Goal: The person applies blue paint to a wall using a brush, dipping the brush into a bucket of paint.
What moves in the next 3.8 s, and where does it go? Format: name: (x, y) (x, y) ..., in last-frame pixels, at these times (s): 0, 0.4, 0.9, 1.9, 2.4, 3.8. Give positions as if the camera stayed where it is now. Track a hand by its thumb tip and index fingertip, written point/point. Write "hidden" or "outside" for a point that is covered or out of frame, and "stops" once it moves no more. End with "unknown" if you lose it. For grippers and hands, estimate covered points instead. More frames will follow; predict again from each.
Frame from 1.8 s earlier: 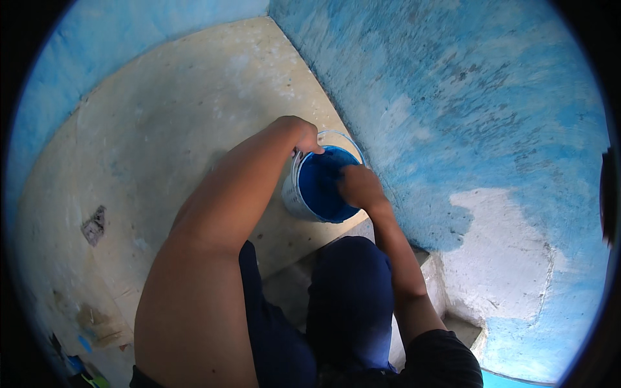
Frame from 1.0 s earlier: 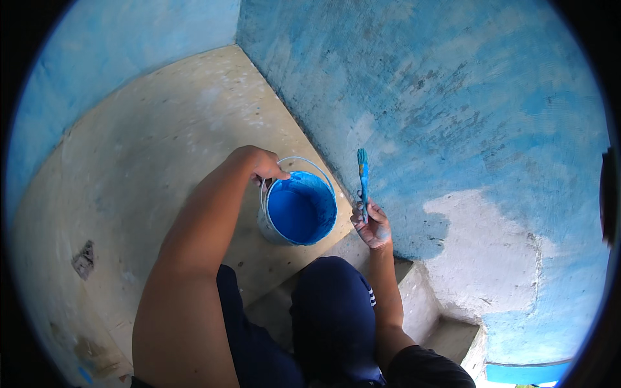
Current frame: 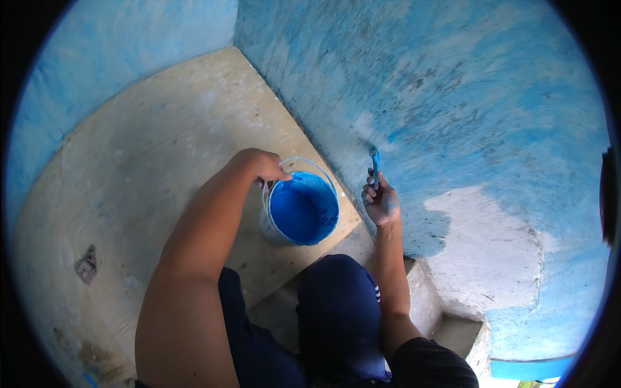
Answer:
blue paintbrush: (376, 167) (350, 168) (395, 155) (380, 204) (338, 173) (349, 190)
left hand: (290, 178)/(274, 182) (290, 178)/(275, 180) (288, 179)/(273, 182) (288, 166)/(278, 161) (287, 172)/(272, 170) (292, 172)/(273, 173)
right hand: (379, 173)/(371, 173) (356, 173)/(351, 177) (393, 171)/(385, 171) (385, 213)/(376, 219) (342, 168)/(336, 174) (352, 185)/(347, 189)

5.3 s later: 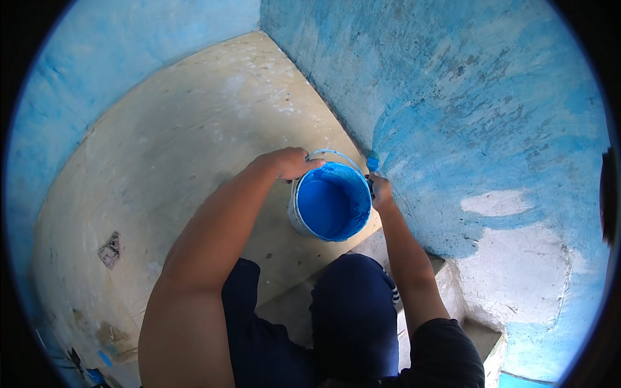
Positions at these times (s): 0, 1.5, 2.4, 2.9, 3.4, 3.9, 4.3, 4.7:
white bucket of blue paint: (330, 201) (331, 201) (326, 202) (327, 200) (440, 226) (573, 289) (567, 302) (573, 265)
blue paintbrush: (372, 169) (378, 150) (378, 190) (494, 174) (539, 272) (556, 255) (516, 228) (471, 219)
left hand: (325, 163)/(299, 170) (322, 164)/(296, 170) (321, 163)/(294, 171) (321, 151)/(311, 158) (496, 112)/(483, 122) unknown
right hand: (372, 169)/(366, 174) (378, 158)/(373, 163) (389, 192)/(382, 196) (496, 197)/(484, 196) (530, 297)/(532, 281) (549, 267)/(555, 265) (493, 248)/(508, 240) (464, 236)/(469, 225)

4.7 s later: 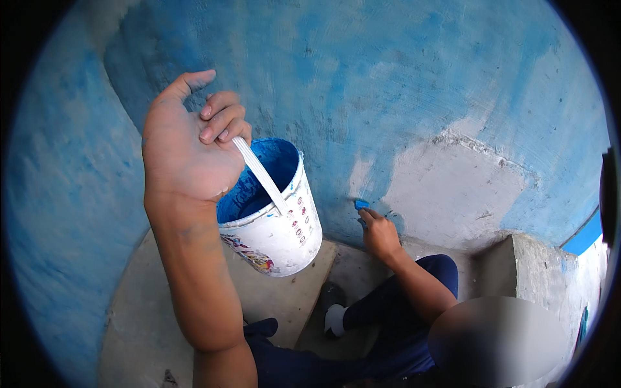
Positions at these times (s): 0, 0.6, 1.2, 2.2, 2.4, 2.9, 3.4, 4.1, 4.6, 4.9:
white bucket of blue paint: (270, 210) (269, 214) (261, 213) (267, 218) (261, 216) (289, 223) (283, 220) (295, 233) (411, 283) (444, 301)
blue paintbrush: (362, 207) (354, 215) (351, 216) (364, 177) (346, 208) (352, 215) (355, 201) (428, 151) (509, 215) (505, 273)
left hand: (203, 75)/(200, 107) (199, 78)/(195, 107) (188, 83)/(184, 112) (204, 82)/(201, 113) (190, 91)/(187, 121) (247, 99)/(244, 125) (239, 106)/(235, 132) (296, 83)/(292, 111) (491, 212)/(467, 221) (488, 263)/(475, 269)
right hand: (368, 221)/(364, 211) (359, 233)/(354, 224) (357, 232)/(354, 225) (365, 211)/(361, 204) (351, 231)/(346, 223) (355, 238)/(352, 233) (356, 233)/(350, 228) (431, 183)/(425, 175) (519, 226)/(523, 208) (512, 281)/(521, 253)

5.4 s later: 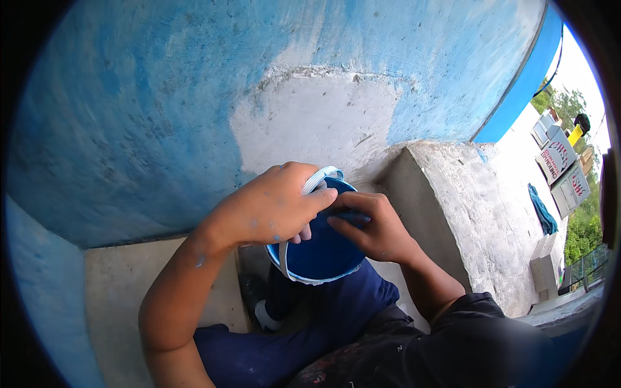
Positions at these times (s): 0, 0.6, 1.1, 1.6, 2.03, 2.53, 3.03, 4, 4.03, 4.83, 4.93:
white bucket of blue paint: (315, 236) (332, 226) (334, 225) (331, 224) (330, 233) (323, 262) (212, 350) (154, 364) (157, 367) (156, 342) (144, 338)
blue paintbrush: (347, 216) (350, 204) (354, 205) (350, 206) (345, 207) (362, 200) (317, 175) (251, 241) (251, 244) (374, 130) (374, 126)
left hand: (333, 195)/(321, 207) (316, 193)/(300, 185) (319, 195)/(303, 180) (320, 196)/(304, 178) (320, 192)/(305, 186) (344, 176)/(331, 194) (145, 126)/(113, 234) (34, 160)/(47, 220) (34, 161)/(47, 217) unknown
right hand: (337, 224)/(330, 211) (357, 204)/(356, 195) (360, 206)/(360, 197) (357, 211)/(355, 200) (354, 216)/(350, 206) (353, 205)/(352, 195) (340, 172)/(342, 160) (290, 255)/(287, 242) (292, 260)/(287, 250) (401, 143)/(398, 132) (402, 134)/(399, 122)

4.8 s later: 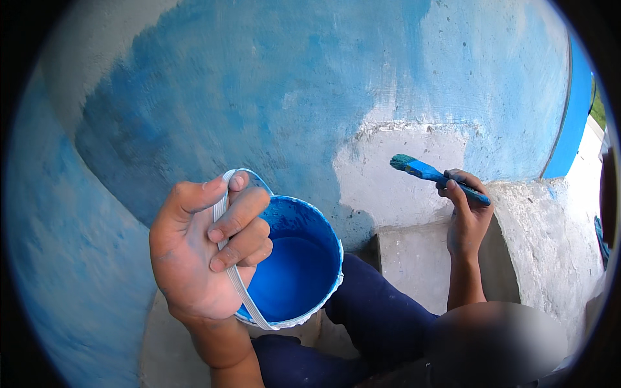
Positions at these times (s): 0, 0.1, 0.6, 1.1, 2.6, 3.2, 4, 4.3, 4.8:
white bucket of blue paint: (287, 262) (282, 258) (335, 229) (358, 224) (331, 195) (329, 209) (325, 199) (320, 203) (300, 192)
blue paintbrush: (433, 176) (435, 172) (441, 141) (476, 140) (445, 133) (453, 130) (441, 125) (389, 151) (378, 149)
left hand: (199, 172)/(239, 183) (190, 174)/(231, 182) (289, 158)/(297, 171) (336, 154)/(338, 167) (297, 92)/(304, 112) (277, 110)/(295, 124) (268, 66)/(282, 89) (269, 72)/(281, 95) (239, 74)/(255, 90)
right hand: (451, 184)/(451, 176) (454, 178)/(453, 168) (444, 153)/(444, 147) (481, 149)/(480, 143) (452, 146)/(453, 135) (444, 138)/(447, 126) (441, 141)/(442, 131) (402, 160)/(401, 150) (388, 158)/(385, 148)

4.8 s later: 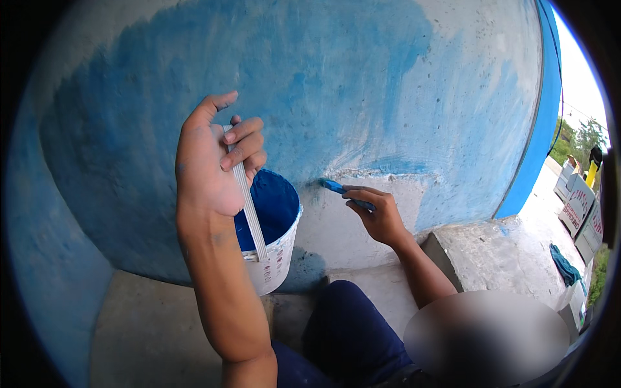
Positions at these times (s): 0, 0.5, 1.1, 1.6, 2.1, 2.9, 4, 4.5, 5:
white bucket of blue paint: (269, 232) (278, 245) (288, 247) (298, 256) (316, 254) (335, 258) (312, 244) (288, 253) (287, 251)
blue paintbrush: (343, 191) (352, 178) (364, 185) (384, 166) (394, 172) (413, 177) (363, 183) (404, 178) (380, 184)
left hand: (225, 93)/(235, 115) (228, 120)/(238, 140) (247, 126)/(252, 147) (269, 129)/(271, 149) (302, 134)/(303, 155) (326, 144)/(326, 167) (278, 138)/(282, 160) (262, 139)/(258, 164) (257, 132)/(257, 156)
right hand: (352, 200)/(350, 190) (362, 197)/(359, 190) (374, 199)/(371, 193) (381, 192)/(380, 184) (404, 184)/(400, 178) (418, 193)/(415, 187) (369, 203)/(363, 196) (418, 188)/(414, 182) (385, 195)/(380, 188)

